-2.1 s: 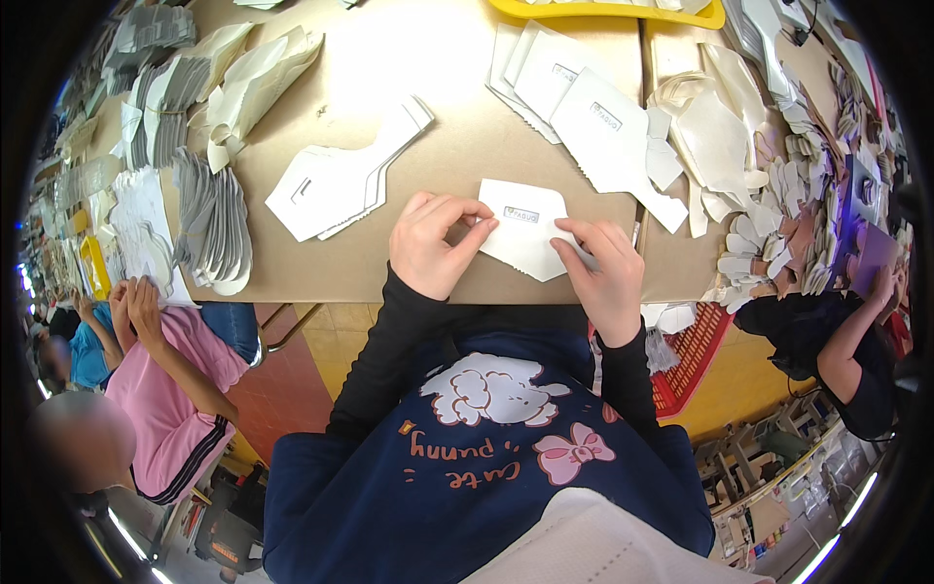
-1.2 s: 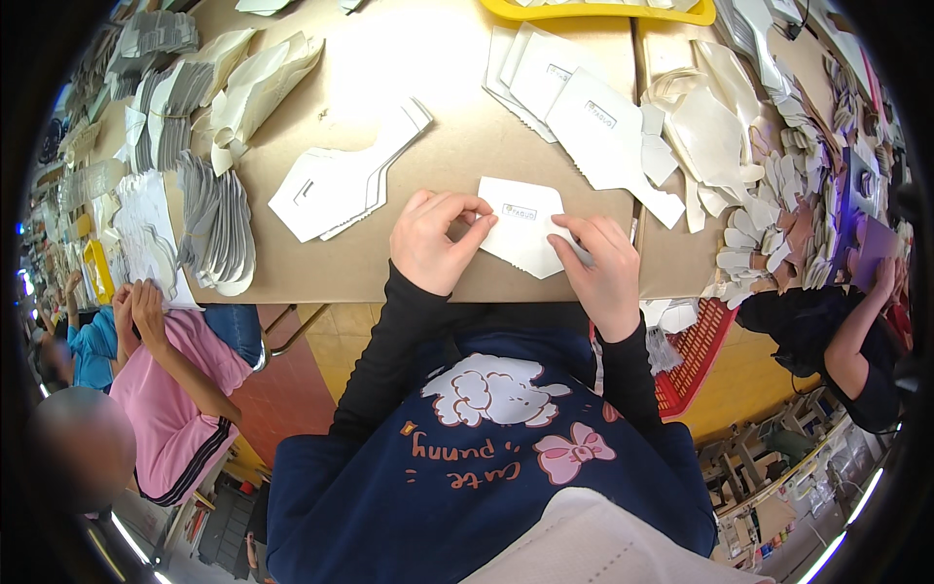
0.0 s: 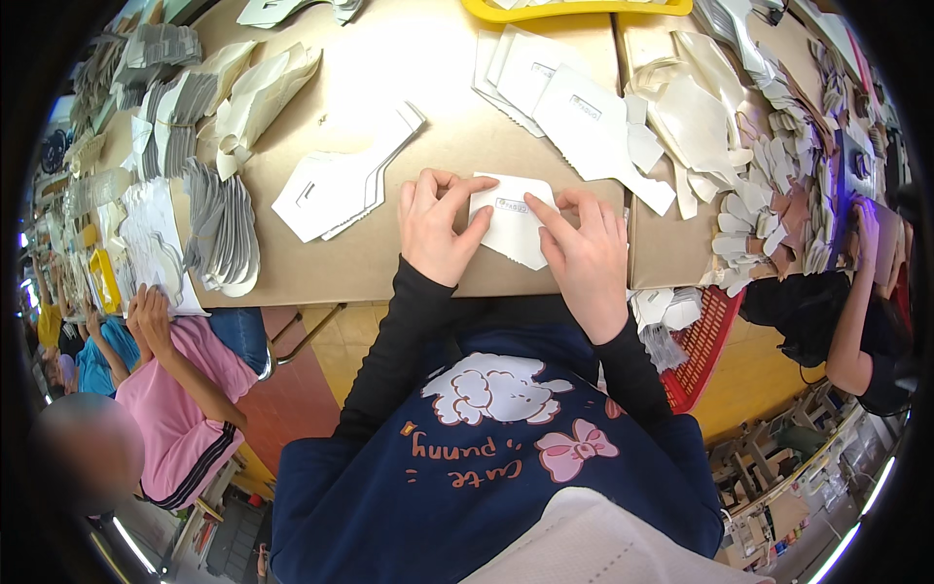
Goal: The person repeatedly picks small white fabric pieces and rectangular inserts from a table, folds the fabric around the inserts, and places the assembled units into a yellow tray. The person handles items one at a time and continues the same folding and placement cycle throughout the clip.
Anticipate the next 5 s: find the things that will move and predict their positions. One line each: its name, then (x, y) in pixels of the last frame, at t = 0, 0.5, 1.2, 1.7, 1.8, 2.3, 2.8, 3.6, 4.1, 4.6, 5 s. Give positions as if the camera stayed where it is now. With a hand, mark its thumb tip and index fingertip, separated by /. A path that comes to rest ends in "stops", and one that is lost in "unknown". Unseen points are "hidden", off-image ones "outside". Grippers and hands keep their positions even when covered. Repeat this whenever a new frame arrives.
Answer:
white fabric shoe tongue piece with label window: (515, 222) (516, 221) (515, 217) (512, 216) (516, 218) (506, 251) (576, 124) (546, 90) stops
small white rectangular label: hidden hidden hidden hidden hidden hidden hidden hidden hidden (460, 38) (370, 152)
left hand: (488, 212)/(488, 184) (497, 212)/(490, 182) (507, 209)/(490, 178) (481, 202)/(469, 165) (477, 201)/(468, 173) (477, 226)/(476, 202) (441, 192)/(439, 170) (459, 187)/(461, 176) (462, 186)/(463, 180) (438, 182)/(430, 155) (356, 161)/(350, 139)
right hand: (551, 234)/(534, 199) (551, 242)/(535, 204) (548, 247)/(529, 220) (547, 239)/(530, 190) (548, 226)/(552, 178) (538, 244)/(542, 231) (601, 129)/(632, 88) (597, 39)/(608, 6) outside (491, 36)/outside (388, 134)/(378, 111)

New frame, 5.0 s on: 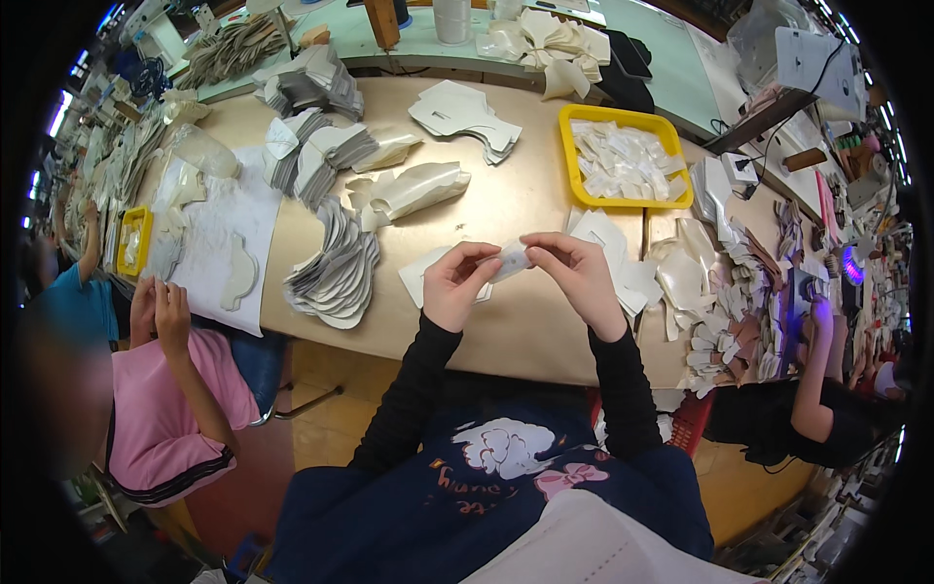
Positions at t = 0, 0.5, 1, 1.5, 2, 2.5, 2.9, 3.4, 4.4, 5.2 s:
small white rectangular label: (509, 261) (528, 260) (554, 294) (547, 305) (585, 307) (567, 312) (572, 317) (574, 323) (567, 316) (538, 311)
left hand: (496, 264)/(493, 248) (524, 276)/(528, 250) (524, 276)/(530, 263) (518, 308)/(527, 294) (571, 324)/(587, 294) (556, 321)/(571, 295) (559, 323)/(576, 301) (559, 328)/(577, 308) (556, 317)/(541, 288) (519, 313)/(504, 307)
right hand: (530, 254)/(521, 238) (536, 267)/(530, 267) (561, 276)/(554, 270) (550, 313)/(550, 309) (584, 307)/(576, 315) (583, 314)/(577, 309) (576, 326)/(572, 320) (576, 328)/(577, 328) (575, 323)/(581, 321) (636, 343)/(637, 350)

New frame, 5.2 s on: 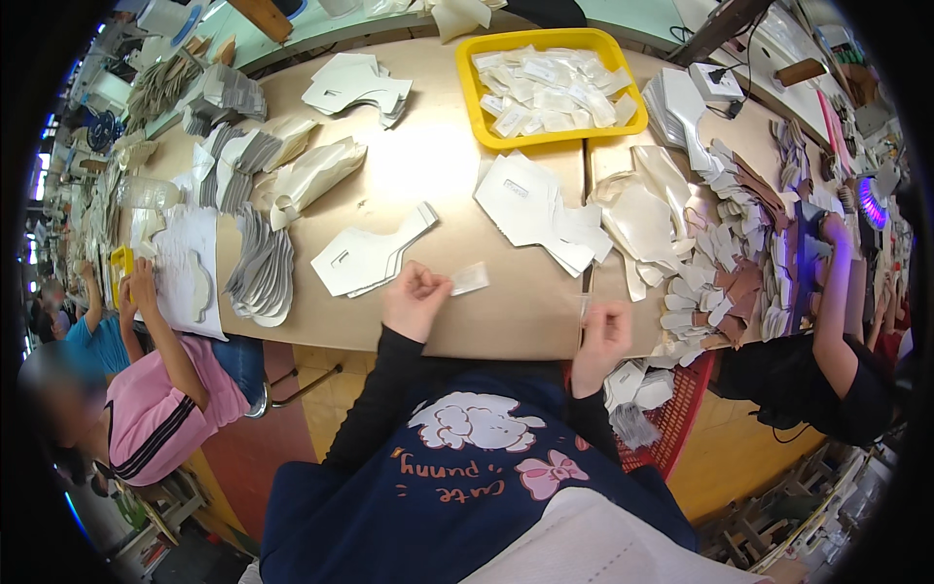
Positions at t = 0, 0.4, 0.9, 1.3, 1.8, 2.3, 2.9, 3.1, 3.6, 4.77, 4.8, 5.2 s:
bunch of small white labels: hidden hidden hidden (512, 56) (511, 24) (497, 58) (506, 70) (509, 74) (516, 84) (440, 300) (435, 303) (394, 299)
left hand: (449, 283)/(431, 279) (442, 259)/(441, 249) (511, 86)/(492, 62) (517, 63)/(498, 44) (493, 35)/(472, 13) (477, 64)/(455, 45) (543, 43)/(548, 20) (537, 49)/(546, 35) (504, 105)/(513, 78) (442, 297)/(446, 283) (432, 301)/(436, 288) (397, 291)/(398, 273)
right hand: (591, 306)/(593, 315) (577, 318)/(570, 322) (573, 322)/(566, 327) (574, 320)/(564, 325) (572, 316)/(563, 319) (571, 313)/(561, 317) (570, 311)/(560, 315) (568, 312)/(560, 314) (565, 310)/(558, 312) (481, 305)/(481, 291) (472, 308)/(472, 294) (486, 293)/(489, 279)

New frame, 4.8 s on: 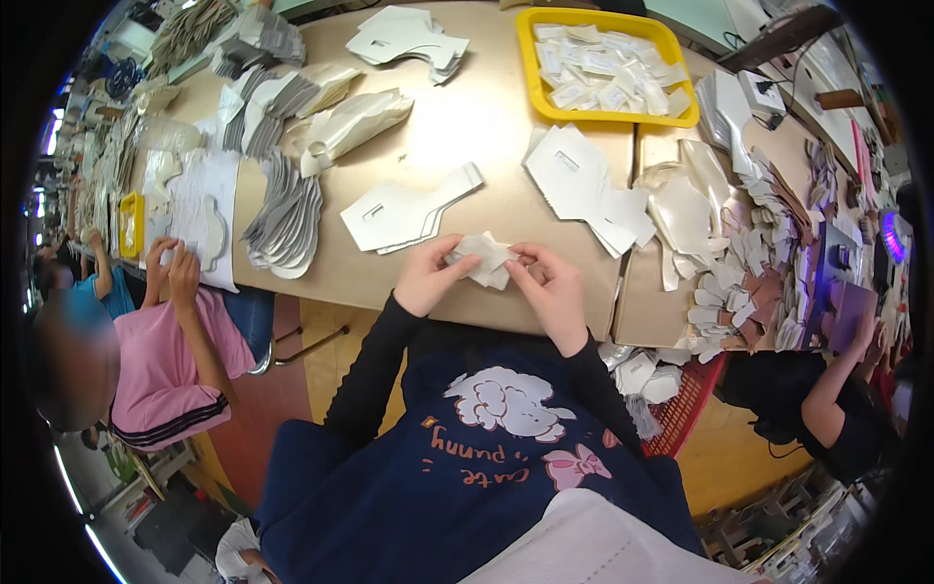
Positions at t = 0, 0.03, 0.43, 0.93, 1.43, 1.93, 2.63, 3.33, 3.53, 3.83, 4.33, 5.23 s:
small white rectangular label: hidden hidden (505, 252) (520, 245) stops
bunch of small white labels: (483, 258) (476, 261) (434, 253) (432, 255) (427, 258) (427, 258) (427, 258) (427, 258) (427, 258) (427, 258) (427, 258) (438, 260)
small white rectangular label: hidden hidden hidden (483, 235) (539, 261) (546, 270) (549, 267) (537, 267) (536, 273) (519, 258) (521, 243) (521, 243)
left hand: (476, 257)/(480, 244) (465, 261)/(469, 248) (430, 247)/(434, 228) (483, 236)/(485, 212) (521, 270)/(540, 254) (528, 276)/(542, 258) (523, 278)/(543, 260) (527, 265)/(521, 238) (525, 264)/(522, 244) (501, 249)/(497, 239) (496, 226)/(500, 216) (430, 256)/(430, 234)
right hand: (516, 271)/(517, 256) (505, 272)/(507, 258) (521, 259)/(525, 245) (543, 249)/(543, 233) (555, 269)/(547, 263) (549, 277)/(544, 271) (549, 278)/(552, 277) (545, 272)/(550, 276) (542, 275)/(547, 286) (614, 294)/(619, 306) (636, 303)/(647, 305) (512, 247)/(517, 232)

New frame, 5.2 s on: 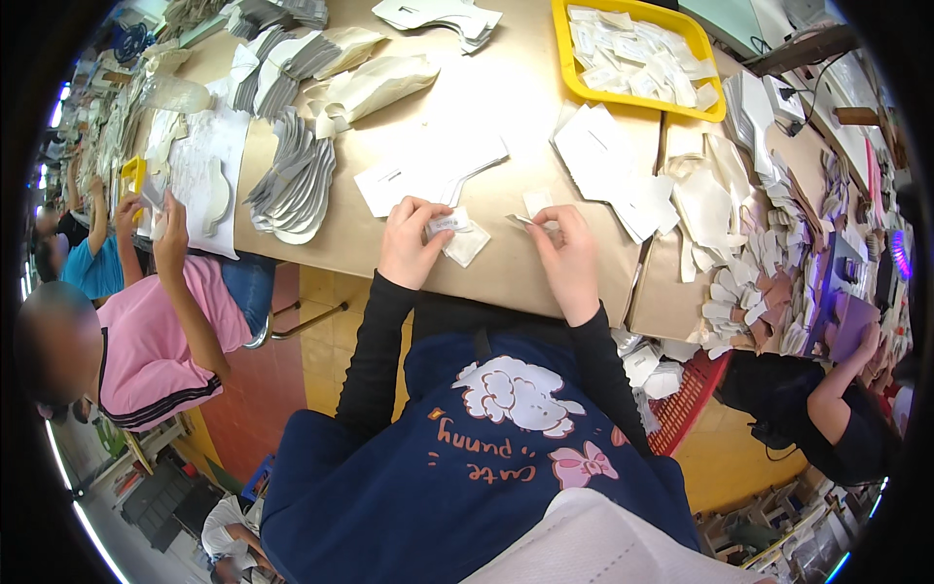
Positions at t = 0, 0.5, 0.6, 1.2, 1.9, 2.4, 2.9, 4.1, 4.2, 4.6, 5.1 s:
bunch of small white labels: (460, 235) (477, 238) (480, 238) (494, 244) (466, 230) (466, 230) (466, 230) (466, 230) (466, 230) (466, 230) (476, 243)
small white rectangular label: hidden hidden hidden hidden (556, 263) (554, 264) (560, 263) (562, 257) (571, 252) (569, 239) (542, 229)
left hand: (444, 235)/(445, 212) (455, 235)/(452, 222) (463, 235)/(462, 226) (479, 241)/(481, 225) (533, 271)/(556, 244) (530, 267)/(549, 247) (536, 268)/(559, 248) (528, 249)/(528, 241) (532, 246)/(528, 244) (535, 234)/(545, 229) (514, 218)/(521, 206)
right hand: (531, 231)/(538, 216) (523, 246)/(528, 216) (502, 257)/(501, 229) (505, 259)/(507, 240) (553, 269)/(550, 262) (551, 276)/(549, 269) (554, 269)/(551, 266) (578, 253)/(585, 262) (605, 253)/(610, 263) (684, 278)/(680, 283) (671, 290)/(673, 298)

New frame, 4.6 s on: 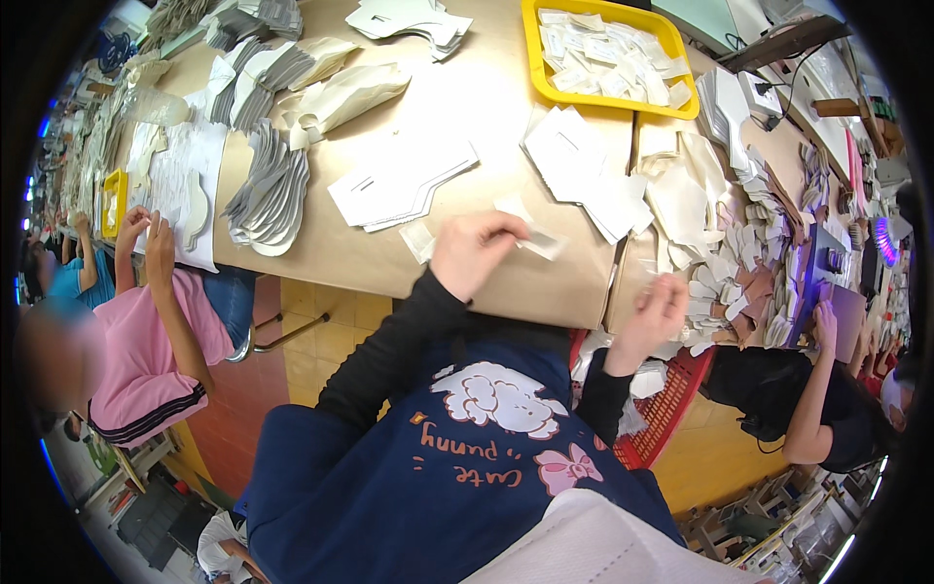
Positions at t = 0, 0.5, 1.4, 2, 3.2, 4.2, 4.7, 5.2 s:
bunch of small white labels: (417, 241) (433, 251) (465, 272) (423, 239) stops
small white rectangular label: (541, 242) (514, 235) stops
small white rectangular label: hidden hidden (530, 261) (539, 279) (534, 276) (523, 268) (523, 236) (524, 232)
left hand: (508, 238)/(518, 234) (487, 224)/(494, 211) (473, 256)/(480, 229) (530, 288)/(544, 271) (511, 279)/(536, 262) (509, 267)/(514, 258) (501, 229)/(502, 219) (431, 247)/(424, 221)
right hand: (661, 276)/(657, 282) (648, 289)/(650, 297) (544, 259)/(544, 255) (544, 273)/(551, 269) (539, 279)/(536, 281) (528, 278)/(537, 290) (689, 297)/(697, 310) (628, 278)/(627, 275)

